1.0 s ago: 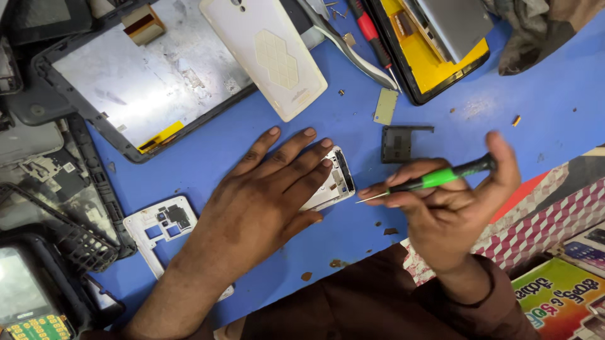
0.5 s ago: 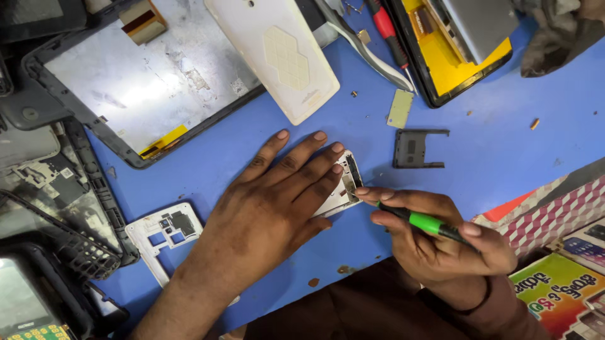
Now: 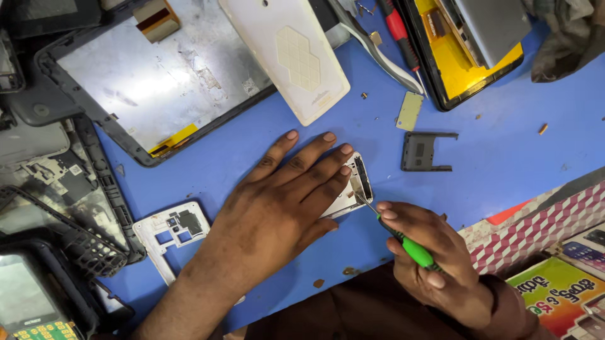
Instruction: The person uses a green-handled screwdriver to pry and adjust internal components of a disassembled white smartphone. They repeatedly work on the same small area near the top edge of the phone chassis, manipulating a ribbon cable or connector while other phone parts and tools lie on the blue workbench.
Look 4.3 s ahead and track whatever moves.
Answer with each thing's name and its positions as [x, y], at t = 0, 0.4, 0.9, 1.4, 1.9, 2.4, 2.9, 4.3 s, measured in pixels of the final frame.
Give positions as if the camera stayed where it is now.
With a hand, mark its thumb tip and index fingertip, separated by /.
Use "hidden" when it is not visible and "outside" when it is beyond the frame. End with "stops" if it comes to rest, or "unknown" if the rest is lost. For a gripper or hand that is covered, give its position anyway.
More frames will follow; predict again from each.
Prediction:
green-handled screwdriver: [405, 242] [387, 224] [367, 211] [367, 208] [369, 205] [370, 204] [373, 209] [367, 202]
right hand: [398, 241]/[402, 237] [402, 250]/[408, 237] [392, 257]/[385, 215] [391, 252]/[383, 212] [390, 253]/[384, 211] [394, 250]/[387, 212] [398, 251]/[392, 216] [389, 237]/[382, 208]

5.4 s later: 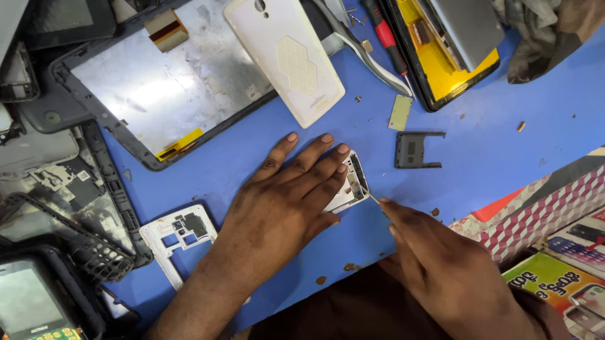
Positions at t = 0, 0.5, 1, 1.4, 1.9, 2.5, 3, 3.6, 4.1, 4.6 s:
right hand: [394, 236]/[389, 205] [394, 239]/[387, 209] [394, 240]/[380, 205] [393, 249]/[376, 203] [391, 244]/[373, 196] [396, 244]/[385, 213] [391, 240]/[378, 209] [394, 238]/[380, 206] [394, 240]/[377, 202] [393, 244]/[374, 197]

